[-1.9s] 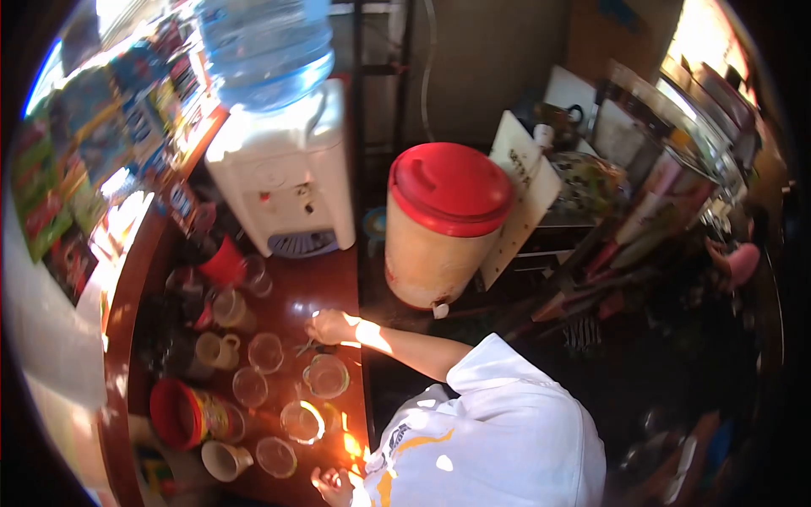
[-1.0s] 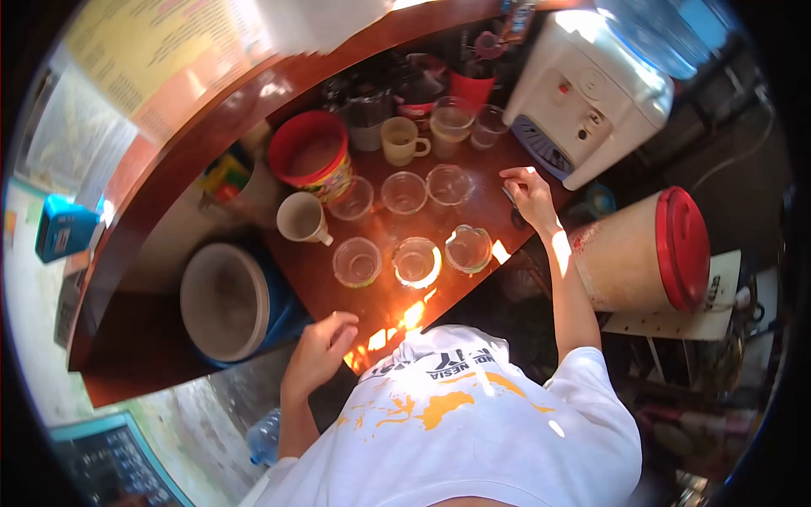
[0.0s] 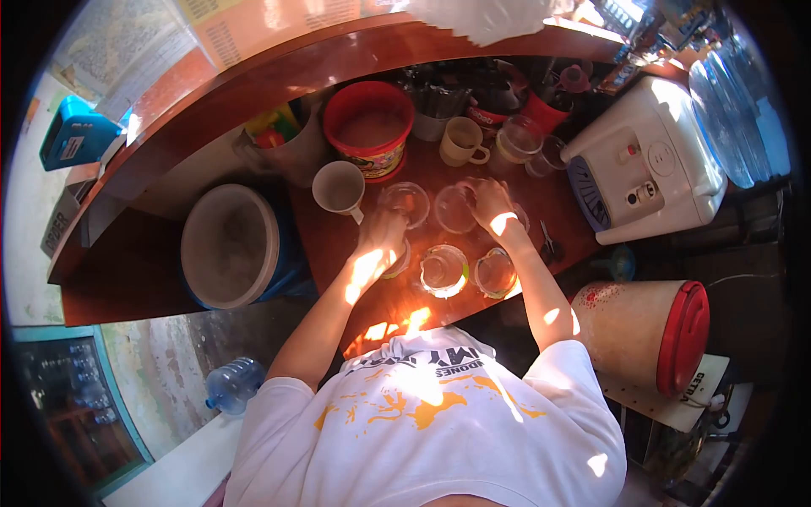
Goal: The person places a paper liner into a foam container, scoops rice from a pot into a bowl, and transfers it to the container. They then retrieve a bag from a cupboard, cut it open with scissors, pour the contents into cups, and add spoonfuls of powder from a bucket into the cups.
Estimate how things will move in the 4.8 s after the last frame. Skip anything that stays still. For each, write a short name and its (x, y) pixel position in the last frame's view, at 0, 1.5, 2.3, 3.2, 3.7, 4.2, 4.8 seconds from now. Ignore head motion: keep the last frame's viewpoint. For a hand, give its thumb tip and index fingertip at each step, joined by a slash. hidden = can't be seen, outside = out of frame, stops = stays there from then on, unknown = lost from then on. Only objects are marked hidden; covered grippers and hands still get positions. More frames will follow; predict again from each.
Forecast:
clear plastic cup: (404, 205) (400, 207) (400, 207) (401, 207) (394, 191) (385, 179) (382, 180)
left hand: (399, 227)/(404, 222) (320, 223)/(324, 223) (319, 206)/(309, 200) (379, 199)/(373, 193) (376, 192)/(371, 186) (364, 174)/(358, 171) (363, 174)/(358, 171)
right hand: (467, 199)/(462, 181) (460, 231)/(463, 219) (375, 105)/(374, 99) (395, 128)/(390, 125) (407, 113)/(405, 112) (422, 129)/(413, 125) (395, 124)/(390, 123)

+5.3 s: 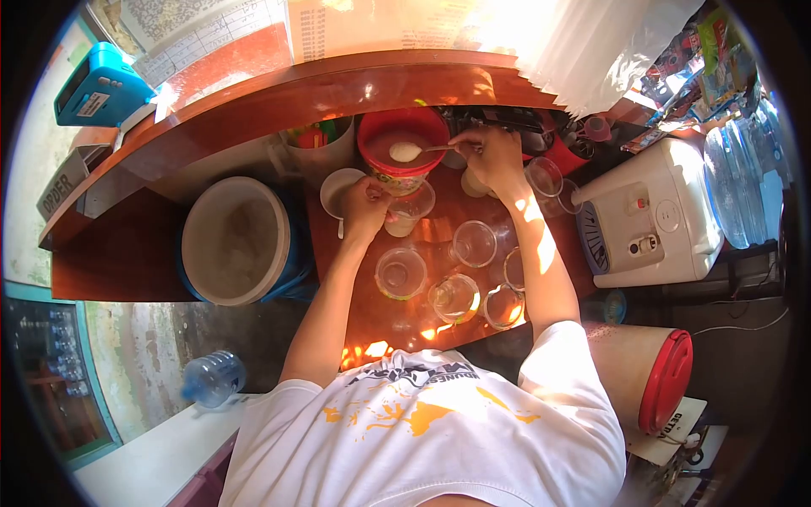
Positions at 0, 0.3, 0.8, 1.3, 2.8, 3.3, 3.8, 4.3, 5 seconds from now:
clear plastic cup: (408, 204) (409, 204) (408, 203) (410, 208) (425, 229) stops
clear plastic cup: (474, 243) (474, 243) (474, 243) (474, 243) (454, 188) (450, 191) (450, 194) (450, 189) (445, 196)
metal spoon: (418, 151) (419, 158) (411, 149) (424, 175) (425, 142) (463, 147) (415, 154) (444, 148) (412, 149)
left hand: (389, 195)/(386, 189) (390, 194)/(387, 191) (390, 196)/(385, 192) (388, 199)/(386, 196) (437, 188)/(435, 181) (433, 188)/(434, 181) stops
right hand: (461, 147)/(454, 146) (461, 159)/(455, 155) (434, 144)/(429, 142) (467, 165)/(461, 163) (465, 136)/(458, 140) (505, 154)/(498, 147) (434, 147)/(427, 151) (489, 148)/(481, 147) (427, 142)/(426, 144)

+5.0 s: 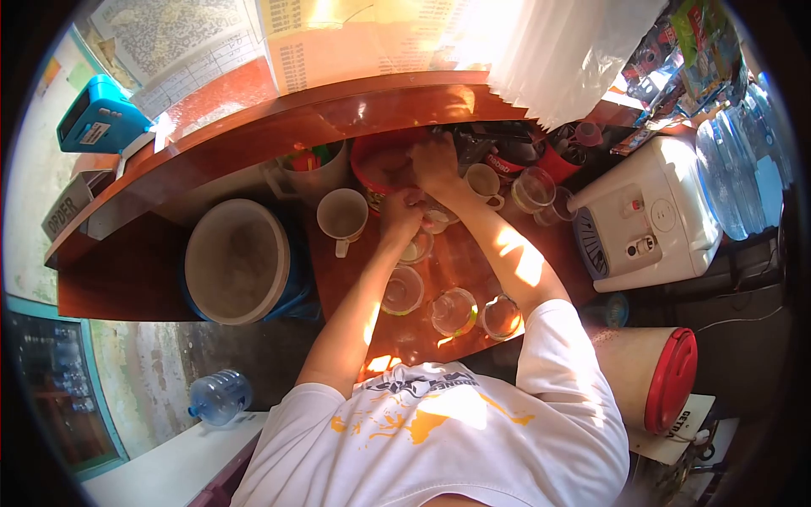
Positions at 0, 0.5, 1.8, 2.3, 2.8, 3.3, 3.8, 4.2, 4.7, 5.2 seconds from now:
clear plastic cup: (418, 246) (418, 246) (418, 246) (452, 234) (459, 234) stops
clear plastic cup: (438, 212) (448, 208) (484, 265) stops
clear plastic cup: (402, 290) (402, 290) (390, 298) (395, 242) (401, 222) stops
metal spoon: (403, 167) (448, 170) (410, 169) (410, 169) (406, 168) (398, 172) (415, 195) (397, 165) (408, 167) (415, 164)
left hand: (423, 203)/(423, 194) (429, 208)/(430, 199) (368, 294)/(369, 288) (377, 238)/(377, 229) (383, 220)/(381, 201) (380, 213)/(380, 201) (384, 212)/(385, 201) stops
right hand: (418, 160)/(417, 161) (494, 172)/(487, 172) (418, 166)/(420, 160) (467, 218)/(469, 215) (419, 166)/(423, 164) (426, 167)/(419, 166) (461, 179)/(449, 178) (415, 164)/(409, 161) (442, 162)/(435, 160) (452, 159)/(445, 159)

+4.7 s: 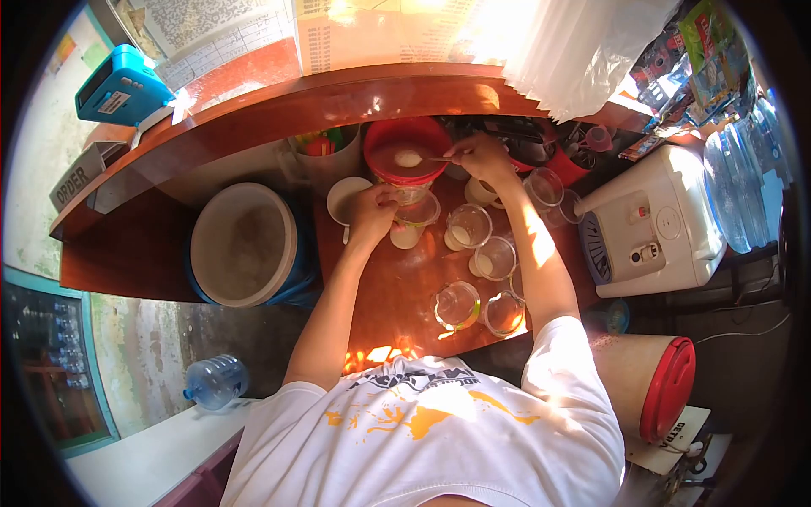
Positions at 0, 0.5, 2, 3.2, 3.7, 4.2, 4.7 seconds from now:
clear plastic cup: (413, 214) (415, 214) (401, 317) stops
clear plastic cup: (457, 305) (457, 305) (457, 305) (407, 210) (407, 208) stops
metal spoon: (421, 158) (428, 154) (421, 142) (425, 158) (416, 146) (411, 158) (419, 162)
left hand: (394, 202)/(395, 190) (397, 201)/(399, 190) (386, 309)/(395, 292) (387, 206)/(392, 204) (387, 197)/(393, 202) stops
right hand: (454, 156)/(447, 154) (464, 152)/(457, 152) (443, 139)/(443, 140) (465, 157)/(458, 155) (442, 146)/(439, 146) (440, 155)/(435, 153) (465, 157)/(455, 156)

